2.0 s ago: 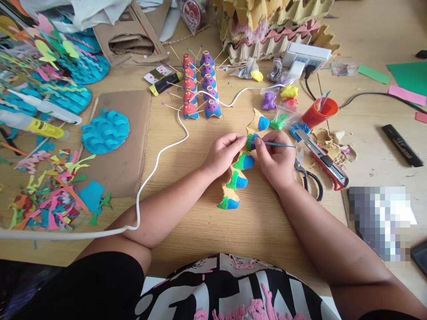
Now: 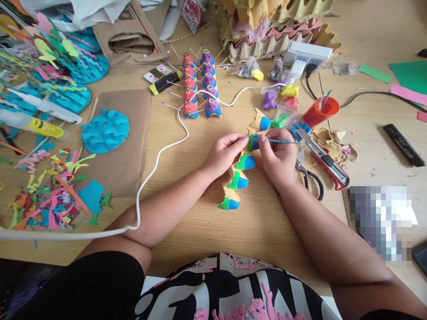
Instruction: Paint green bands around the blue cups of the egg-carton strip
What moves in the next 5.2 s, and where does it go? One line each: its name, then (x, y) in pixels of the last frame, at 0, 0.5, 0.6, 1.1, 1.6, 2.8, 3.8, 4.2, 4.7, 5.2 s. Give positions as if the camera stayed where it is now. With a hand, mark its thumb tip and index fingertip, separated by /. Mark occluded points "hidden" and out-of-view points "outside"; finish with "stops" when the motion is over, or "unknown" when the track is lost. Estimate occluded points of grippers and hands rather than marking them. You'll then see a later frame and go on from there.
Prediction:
egg-carton strip with blue and green cups: (244, 162) (244, 162) (244, 162) (244, 162) (242, 158) (239, 152) stops
thin blue stick tool: (280, 141) (281, 140) (281, 141) (280, 140) (281, 142) (271, 144) stops
left hand: (252, 136)/(251, 142) (252, 137)/(251, 143) (252, 137)/(251, 143) (252, 137)/(251, 143) (249, 130)/(246, 139) (239, 121)/(237, 135) stops
right hand: (260, 135)/(262, 143) (263, 134)/(265, 142) (262, 134)/(264, 143) (261, 134)/(264, 144) (262, 134)/(265, 143) (246, 140)/(253, 146) stops

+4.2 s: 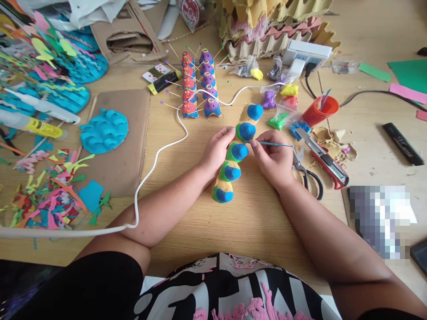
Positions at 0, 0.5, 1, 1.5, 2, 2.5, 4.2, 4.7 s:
left hand: (238, 120)/(235, 134) (239, 120)/(235, 132) (240, 121)/(235, 134) (234, 119)/(236, 131) (240, 120)/(238, 134) (236, 119)/(237, 134) (228, 122)/(247, 130) (234, 127)/(245, 131)
right hand: (247, 139)/(255, 147) (246, 139)/(253, 147) (247, 138)/(254, 145) (247, 139)/(255, 147) (247, 137)/(255, 146) (250, 138)/(257, 144) (251, 147)/(256, 145) (249, 146)/(257, 144)

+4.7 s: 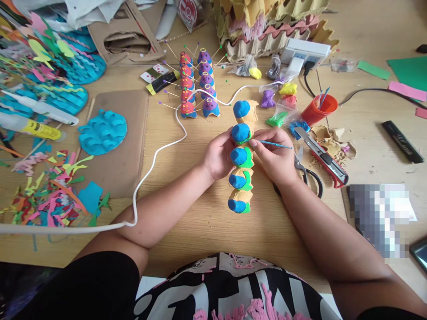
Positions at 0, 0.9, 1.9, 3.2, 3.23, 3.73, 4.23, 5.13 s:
right hand: (247, 145)/(256, 144) (249, 141)/(256, 143) (251, 140)/(259, 143) (255, 137)/(261, 139) (255, 137)/(261, 139) (256, 136)/(261, 139) (256, 135)/(264, 139) (259, 133)/(267, 138)

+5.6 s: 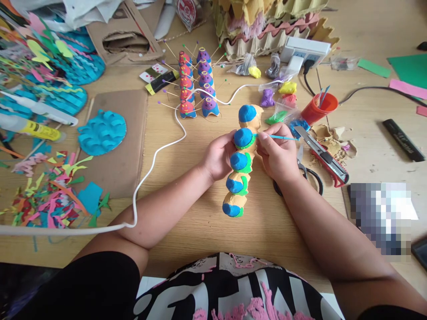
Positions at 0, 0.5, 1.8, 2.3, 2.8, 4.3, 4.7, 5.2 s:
egg-carton strip with blue and green cups: (241, 162) (241, 163) (245, 157) (248, 154) stops
thin blue stick tool: (279, 137) (280, 136) (277, 133) (282, 131) (281, 133) (279, 126) (280, 124) (284, 149)
left hand: (236, 131)/(251, 129) (237, 132)/(251, 130) (237, 122)/(247, 131) (233, 128)/(235, 123) (235, 139)/(239, 125) (250, 144)/(250, 135) (246, 142)/(249, 135) (241, 137)/(243, 128)
right hand: (260, 132)/(268, 138) (261, 130)/(268, 136) (259, 130)/(267, 136) (267, 120)/(270, 130) (269, 120)/(269, 137) (287, 111)/(271, 130) (294, 110)/(275, 124) (260, 142)/(261, 149)

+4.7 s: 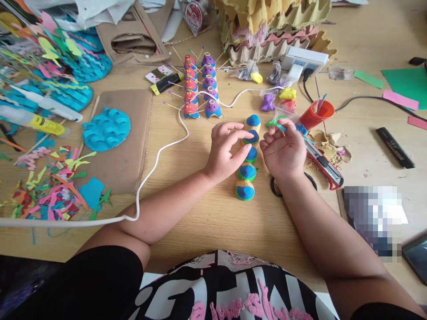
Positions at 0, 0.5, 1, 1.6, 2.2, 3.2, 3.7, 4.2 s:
egg-carton strip with blue and green cups: (250, 156) (250, 156) (250, 156) (250, 156) (248, 151) stops
thin blue stick tool: (280, 127) (283, 151) (274, 172) (277, 147) (284, 147) (278, 150) (275, 147) (276, 147)
left hand: (247, 143)/(250, 137) (242, 139)/(245, 130) (236, 134)/(239, 127) (233, 142)/(240, 131) (244, 137)/(241, 123) (241, 134)/(240, 122) (241, 132)/(240, 123) (241, 129)/(240, 122)
right hand: (293, 115)/(275, 127) (260, 144)/(261, 151) (260, 169)/(259, 173) (258, 143)/(259, 145) (261, 135)/(263, 136) (256, 139)/(260, 139) (254, 138)/(256, 135) (258, 135)/(256, 139)

